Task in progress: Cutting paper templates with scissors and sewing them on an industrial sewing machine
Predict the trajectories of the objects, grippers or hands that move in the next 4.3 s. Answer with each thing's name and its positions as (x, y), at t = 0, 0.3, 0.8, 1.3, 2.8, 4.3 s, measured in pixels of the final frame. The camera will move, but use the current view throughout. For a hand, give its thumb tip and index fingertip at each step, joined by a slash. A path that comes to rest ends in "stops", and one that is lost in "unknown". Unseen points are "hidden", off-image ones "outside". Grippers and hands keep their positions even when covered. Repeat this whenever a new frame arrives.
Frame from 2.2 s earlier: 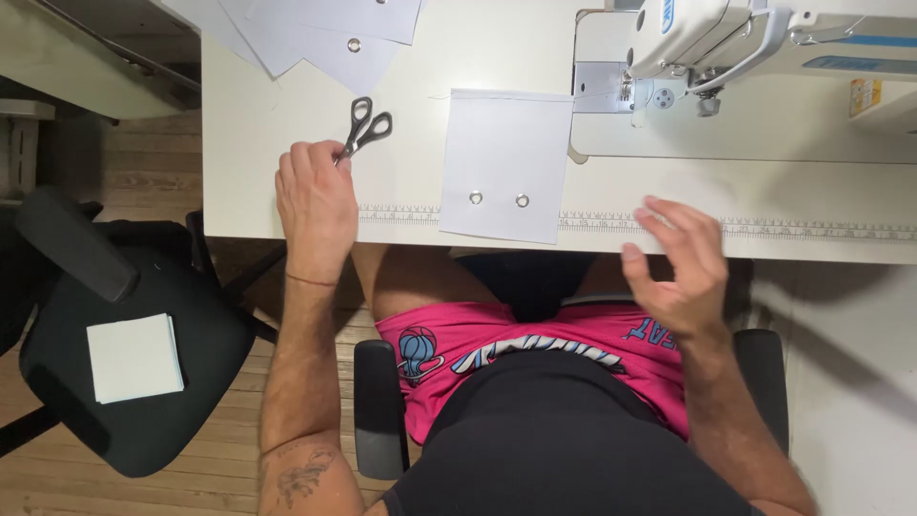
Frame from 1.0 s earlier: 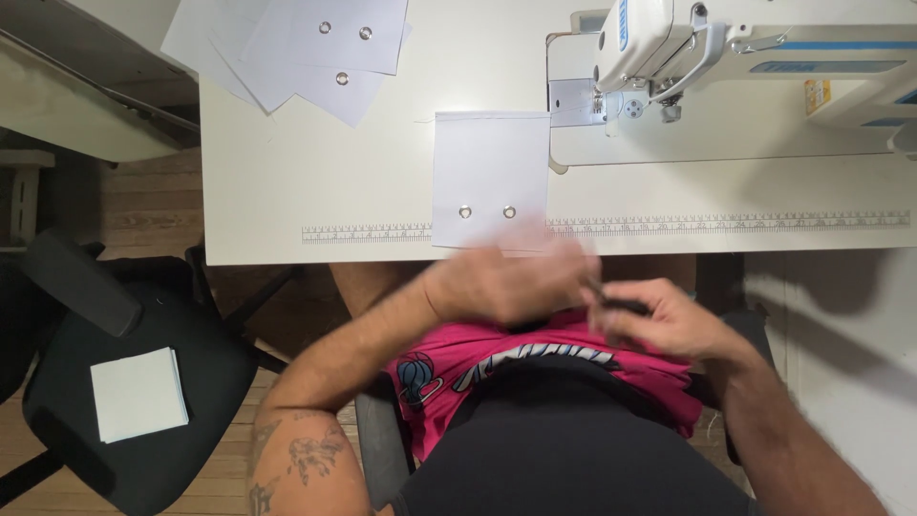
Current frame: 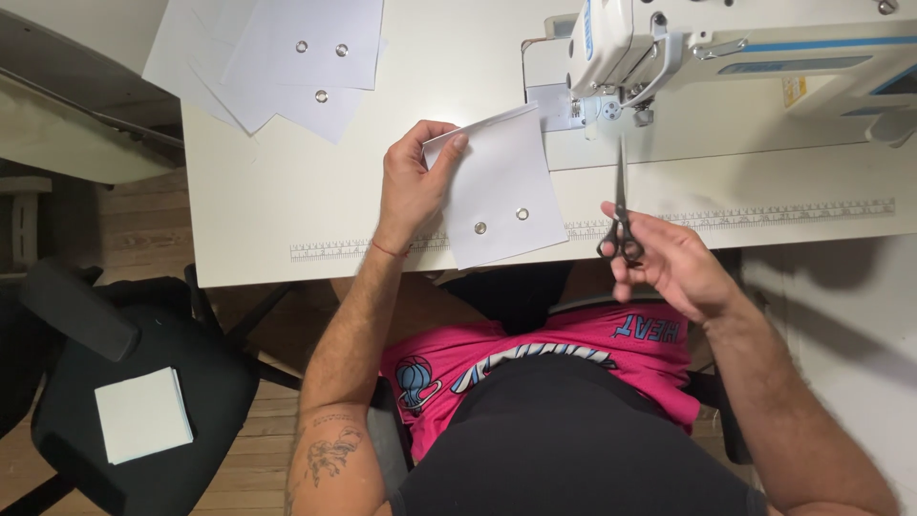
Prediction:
black-handled scissors: (620, 215) (623, 217) (635, 287) (577, 188) (552, 158) (560, 163)
white hemmed sheet with two eyelets: (496, 186) (489, 189) (486, 186) (471, 178) (481, 189) (474, 189)
right hand: (634, 227)/(603, 210) (636, 248)/(602, 226) (615, 332)/(592, 290) (579, 200)/(564, 218) (549, 185)/(544, 192) (558, 196)/(555, 189)

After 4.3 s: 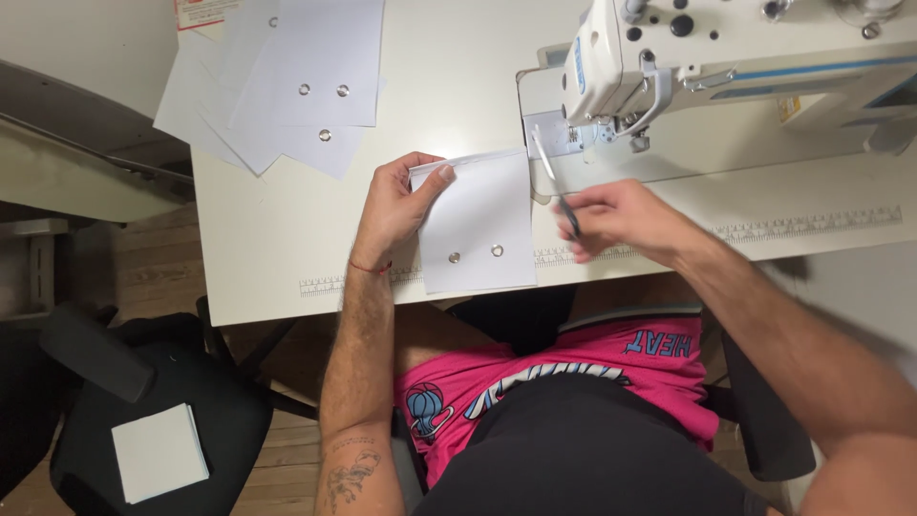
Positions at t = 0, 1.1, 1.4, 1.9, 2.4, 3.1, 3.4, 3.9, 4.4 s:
black-handled scissors: (557, 193) (735, 193) stops
white hemmed sheet with two eyelets: (474, 222) (560, 300) (540, 285) (526, 271) (477, 280) (299, 124) (347, 169) (423, 265) (397, 242)
left hand: (453, 174)/(452, 172) (522, 287)/(440, 231) (522, 291)/(484, 244) (447, 263)/(476, 272) (440, 273)/(436, 265) (403, 179)/(343, 125) (452, 244)/(395, 191) (451, 288)/(427, 248) (318, 352)/(307, 341)
right hand: (557, 225)/(554, 216) (587, 273)/(568, 216) (572, 237)/(567, 231) (581, 210)/(573, 210) (564, 209)/(552, 205) (566, 223)/(561, 220) (563, 229)/(561, 230) (466, 287)/(461, 258) (441, 272)/(435, 231)

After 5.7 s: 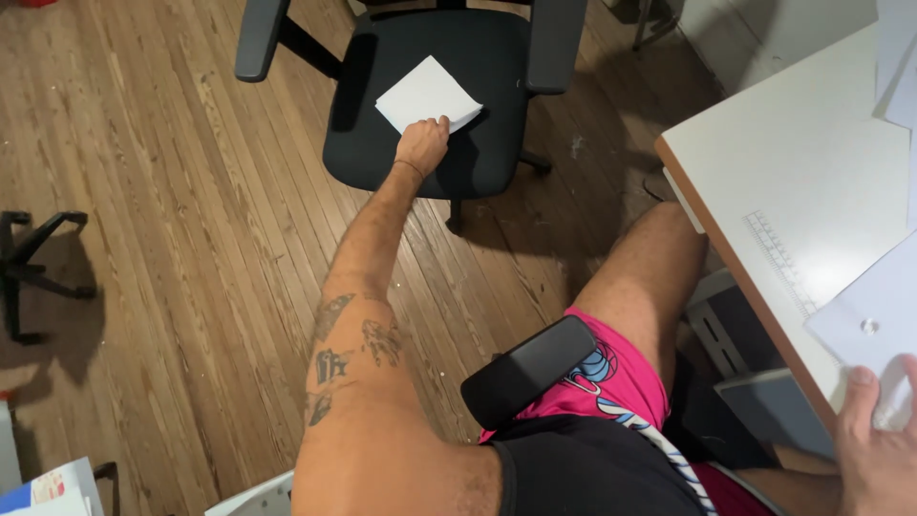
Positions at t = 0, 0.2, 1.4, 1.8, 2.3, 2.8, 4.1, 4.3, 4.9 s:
white hemmed sheet with two eyelets: (881, 318) (825, 311) outside stops
stack of plain white sheets: (427, 100) (428, 96) (834, 316) (827, 256) (818, 269) stops
left hand: (439, 139)/(441, 129) (435, 130)/(440, 129) (840, 282)/(881, 274) (804, 181)/(815, 162) outside outside outside outside (907, 497)/outside
right hand: (863, 369)/(907, 363) (755, 369)/(798, 354) (853, 372)/(867, 348) outside outside outside outside outside outside

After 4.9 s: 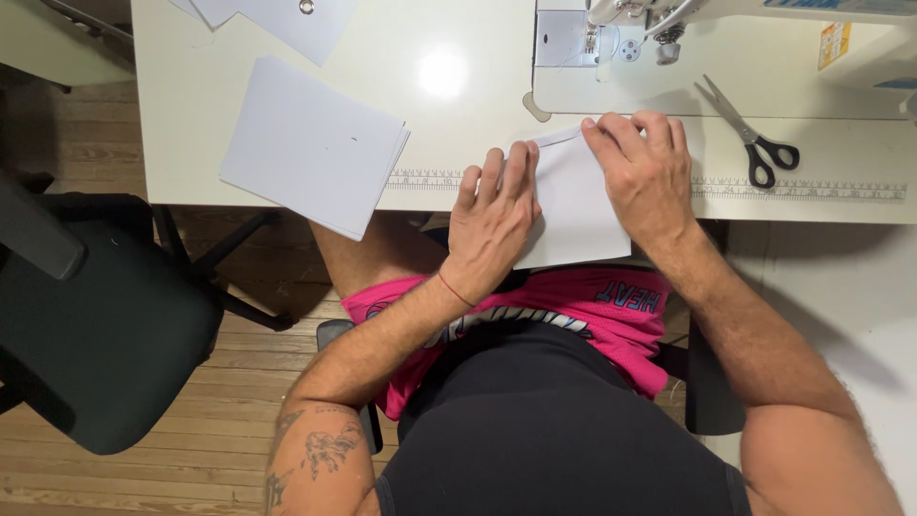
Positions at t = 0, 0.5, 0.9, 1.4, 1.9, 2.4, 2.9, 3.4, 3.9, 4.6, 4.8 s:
single plain white sheet: (565, 198) (562, 197) (559, 199) (513, 189) (493, 175) (488, 163) (497, 155) (515, 122) (512, 110) stops
left hand: (527, 189)/(532, 146) (553, 210)/(529, 154) (587, 216)/(532, 139) (562, 192)/(558, 123) (571, 155)/(548, 128) (554, 145)/(550, 104) (567, 157)/(570, 102) (590, 122)/(593, 70) (584, 110)/(592, 59) (584, 118)/(594, 59) (586, 129)/(595, 58)
right hand: (595, 133)/(587, 131) (597, 136)/(588, 132) (609, 160)/(593, 141) (615, 200)/(595, 168) (590, 220)/(571, 191) (577, 226)/(561, 199) (550, 223)/(563, 204) (537, 209)/(576, 172) (534, 205)/(576, 165) (543, 206)/(578, 161) (552, 207)/(578, 168)

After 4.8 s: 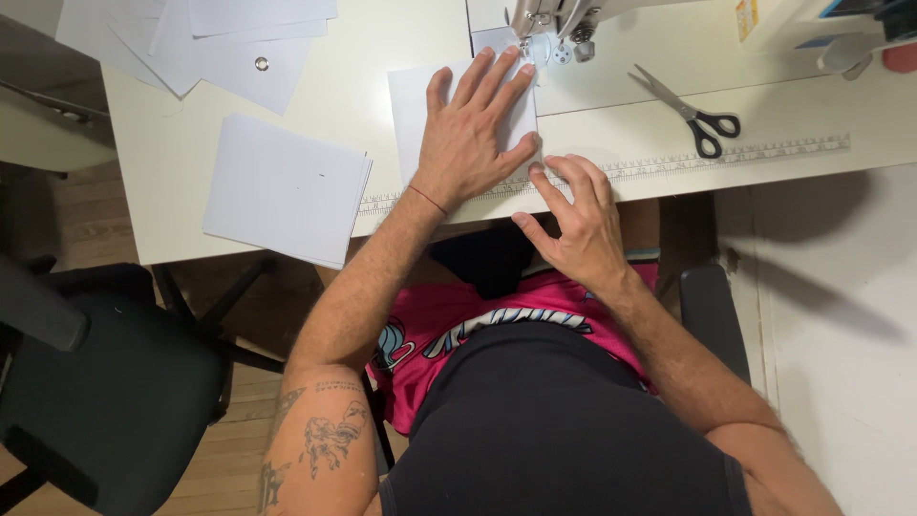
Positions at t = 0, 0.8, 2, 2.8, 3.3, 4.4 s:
single plain white sheet: (464, 128) (468, 129) (467, 123) (464, 105) (460, 90) (450, 48)
left hand: (534, 133)/(529, 68) (540, 138)/(532, 72) (539, 136)/(532, 69) (538, 117)/(507, 42) (537, 106)/(507, 24) (530, 73)/(498, 5)
right hand: (514, 209)/(532, 170) (730, 111)/(802, 54) (730, 98)/(770, 82) (726, 104)/(762, 86) (528, 192)/(545, 126) (509, 147)/(528, 92)

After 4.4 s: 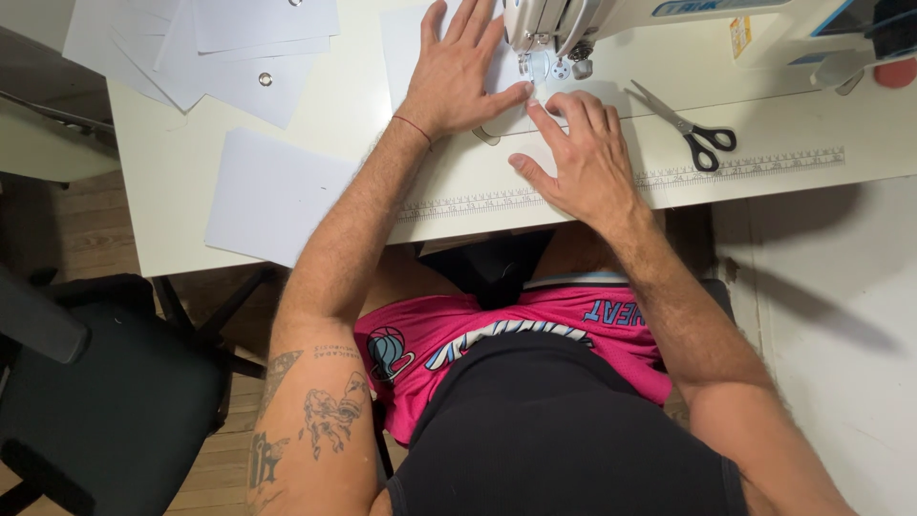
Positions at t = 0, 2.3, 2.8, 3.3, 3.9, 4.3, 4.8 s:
black-handled scissors: (685, 128) (685, 128) (685, 128) (675, 135) (630, 146) (639, 157) (534, 152)
single plain white sheet: (453, 60) hidden hidden hidden (422, 129) (432, 148) (433, 138)
right hand: (512, 158)/(530, 103) (732, 131)/(775, 89) (724, 153)/(741, 139) (714, 158)/(714, 128) (658, 159)/(650, 145) (673, 178)/(676, 161) (551, 184)/(551, 211)

